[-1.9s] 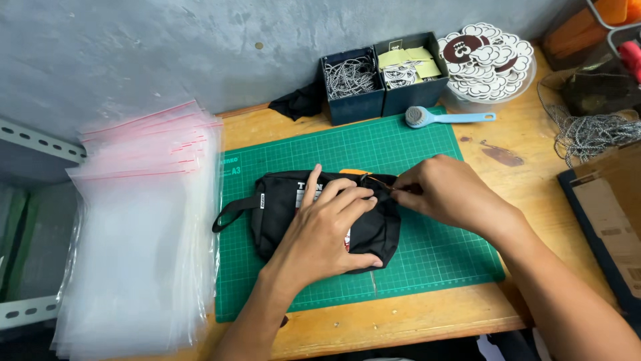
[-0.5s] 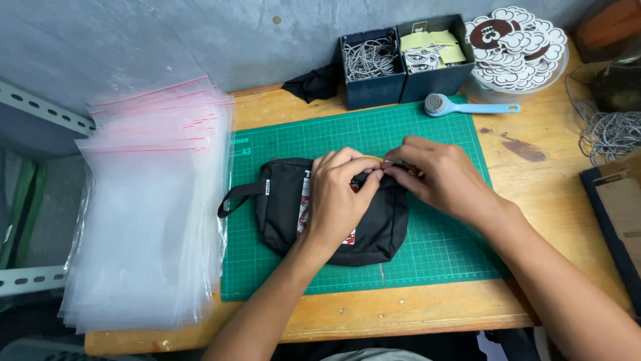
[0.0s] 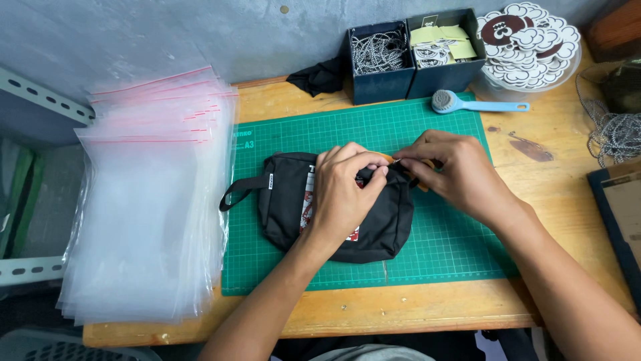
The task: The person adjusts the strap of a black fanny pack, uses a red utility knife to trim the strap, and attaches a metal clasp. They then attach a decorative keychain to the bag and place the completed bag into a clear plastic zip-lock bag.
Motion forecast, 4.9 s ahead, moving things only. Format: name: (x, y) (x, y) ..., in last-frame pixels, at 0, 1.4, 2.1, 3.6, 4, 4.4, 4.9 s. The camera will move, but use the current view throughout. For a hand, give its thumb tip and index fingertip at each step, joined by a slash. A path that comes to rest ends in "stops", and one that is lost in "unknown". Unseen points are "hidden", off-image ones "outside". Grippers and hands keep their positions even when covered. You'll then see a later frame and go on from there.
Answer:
black zip pouch with red and white print: (335, 208) (335, 207) (335, 207) (342, 194) stops
short metal ball chain: (395, 161) (390, 163) (390, 164) (400, 166) (406, 161) (418, 149) (418, 146)
left hand: (385, 170)/(386, 167) (382, 171)/(383, 168) (383, 169)/(385, 168) (404, 168)/(401, 166) (407, 171)/(411, 145) (420, 157)/(422, 152) (423, 149)/(424, 143)
right hand: (405, 164)/(397, 159) (399, 159)/(389, 159) (398, 164)/(391, 168) (403, 170)/(395, 166) (410, 159)/(405, 154) (420, 143)/(419, 138) (501, 60)/(506, 39)

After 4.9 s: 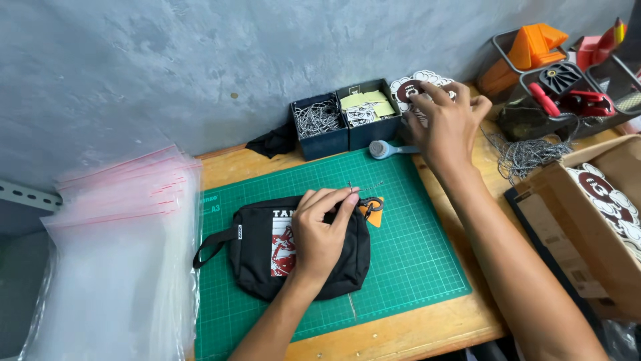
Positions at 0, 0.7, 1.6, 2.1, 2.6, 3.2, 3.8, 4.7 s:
skull and crossbones tag: (411, 91) (415, 88) (392, 168) (388, 191) (398, 185) (395, 195) (386, 198) (383, 193)
short metal ball chain: (354, 193) (360, 185) (340, 188) stops
left hand: (357, 194)/(358, 189) (358, 185)/(363, 181) (337, 194)/(340, 191) (335, 197)/(337, 195) (332, 196)/(339, 196) (334, 197)/(338, 196) (334, 197)/(339, 195) (335, 197)/(343, 190)
right hand: (413, 115)/(412, 100) (411, 107)/(416, 93) (382, 145)/(363, 139) (378, 183)/(375, 176) (393, 162)/(386, 158) (380, 169)/(366, 161) (374, 183)/(368, 175) (370, 174)/(370, 172)

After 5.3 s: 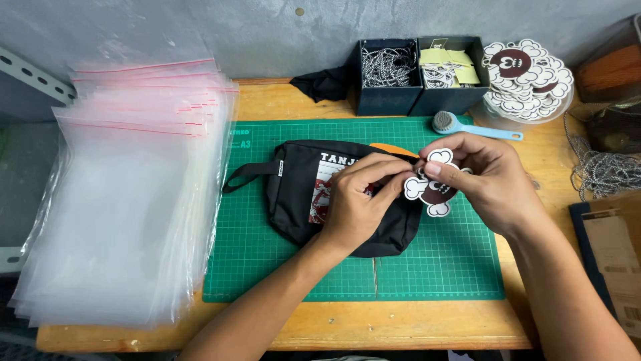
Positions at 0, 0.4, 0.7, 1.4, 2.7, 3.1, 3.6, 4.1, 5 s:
skull and crossbones tag: (435, 186) (439, 183) (434, 185) (434, 184) (420, 194) (401, 199) (405, 195) (403, 195) (399, 193)
left hand: (410, 174)/(413, 167) (411, 173)/(416, 164) (410, 175)/(415, 166) (408, 175)/(414, 168) (407, 165)/(411, 156) (405, 165)/(408, 156) (411, 170)/(412, 166) (412, 171)/(412, 172) (401, 170)/(400, 173)
right hand: (427, 167)/(425, 156) (437, 152)/(426, 146) (428, 154)/(420, 149) (425, 157)/(421, 150) (421, 160)/(423, 160) (412, 169)/(415, 166) (420, 159)/(414, 152) (420, 165)/(415, 164) (415, 160)/(413, 161)

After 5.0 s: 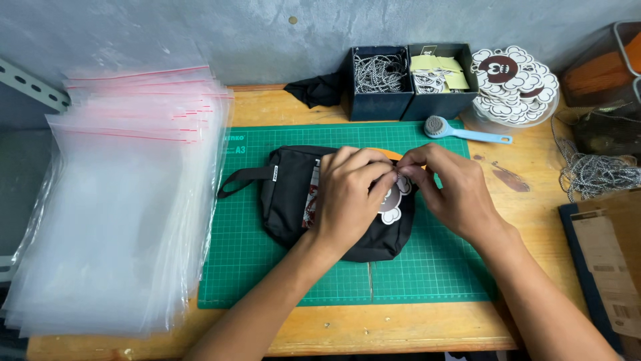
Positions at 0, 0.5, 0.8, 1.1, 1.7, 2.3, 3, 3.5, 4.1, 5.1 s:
skull and crossbones tag: (391, 197) (398, 205) (402, 203) (396, 204) (399, 200) (400, 199) (397, 199) stops
short metal ball chain: (397, 169) (406, 167) (405, 174) (402, 182) (400, 176) (400, 174) (398, 174) (397, 171) (397, 171) (391, 170)
left hand: (392, 173)/(392, 177) (407, 168)/(415, 172) (399, 171)/(402, 175) (397, 183)/(392, 183) (394, 178)/(395, 176) (394, 180)/(396, 173) (391, 173)/(398, 166) (391, 167)/(401, 162) (392, 170)/(392, 168) (387, 160)/(388, 158)
right hand: (406, 164)/(404, 165) (409, 165)/(407, 165) (411, 169)/(410, 167) (409, 184)/(409, 182) (407, 180)/(407, 175) (403, 173)/(404, 174) (401, 170)/(405, 172) (404, 168)/(404, 167) (400, 170)/(403, 170) (398, 173)/(399, 172)

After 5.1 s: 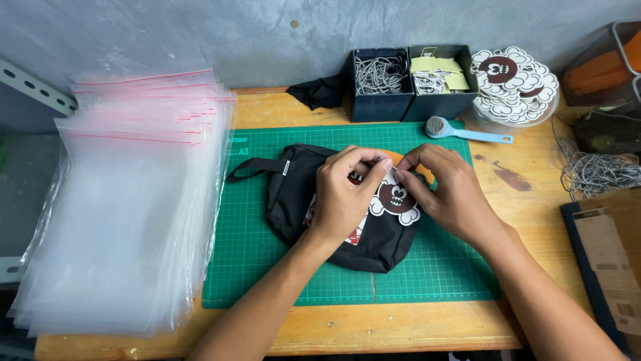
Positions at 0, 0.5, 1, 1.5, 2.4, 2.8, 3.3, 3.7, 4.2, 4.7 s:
skull and crossbones tag: (396, 198) (396, 197) (385, 218) (382, 211) (404, 178) (414, 164) stops
short metal ball chain: (393, 170) (396, 174) (395, 193) (400, 185) hidden hidden hidden hidden hidden hidden
clear plastic zip-lock bag: hidden hidden hidden hidden hidden (99, 249) (111, 234) (136, 196) (242, 170) (268, 153)
left hand: (389, 161)/(390, 158) (384, 157)/(388, 158) (364, 184)/(386, 162) (377, 185)/(373, 181) (327, 173)/(310, 196) (166, 229)/(141, 219) (160, 222)/(155, 222) (198, 217)/(195, 236) (327, 191)/(306, 179) (313, 171)/(312, 178)
right hand: (399, 174)/(401, 172) (406, 177)/(407, 174) (402, 195)/(397, 190) (421, 172)/(416, 164) (375, 170)/(386, 180) (206, 196)/(206, 193) (182, 180)/(194, 191) (211, 128)/(223, 128) (340, 172)/(341, 179) (339, 179)/(344, 189)

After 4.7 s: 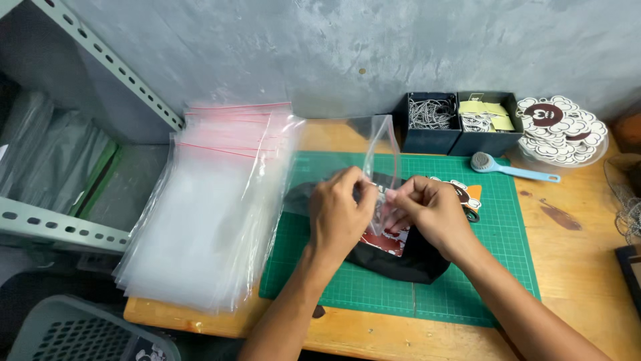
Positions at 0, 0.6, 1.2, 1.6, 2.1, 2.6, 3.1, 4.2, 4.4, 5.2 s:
black zip pouch with red and white print: (391, 228) (391, 222) (443, 201) (412, 209) (427, 234) (435, 226) (407, 215) (443, 221) (466, 227) (452, 249)
skull and crossbones tag: (461, 193) (461, 193) (478, 214) (492, 232) hidden hidden hidden (509, 228) hidden hidden
clear plastic zip-lock bag: (333, 165) (302, 143) (307, 143) (308, 144) (322, 144) (318, 147) (321, 153) (331, 166) (334, 170) (353, 162)
left hand: (367, 183)/(365, 189) (308, 165)/(316, 135) (325, 179)/(341, 149) (355, 187)/(355, 185) (354, 176)/(337, 200) (321, 171)/(310, 138) (367, 188)/(366, 161) (383, 230)/(379, 213) (395, 230)/(385, 224) (386, 206)/(389, 212)
right hand: (387, 194)/(390, 204) (392, 203)/(396, 171) (456, 177)/(452, 169) (427, 190)/(423, 183) (427, 196)/(417, 199) (432, 190)/(426, 198) (420, 185)/(410, 176) (450, 184)/(436, 151) (467, 188)/(451, 160) (437, 208)/(423, 186)

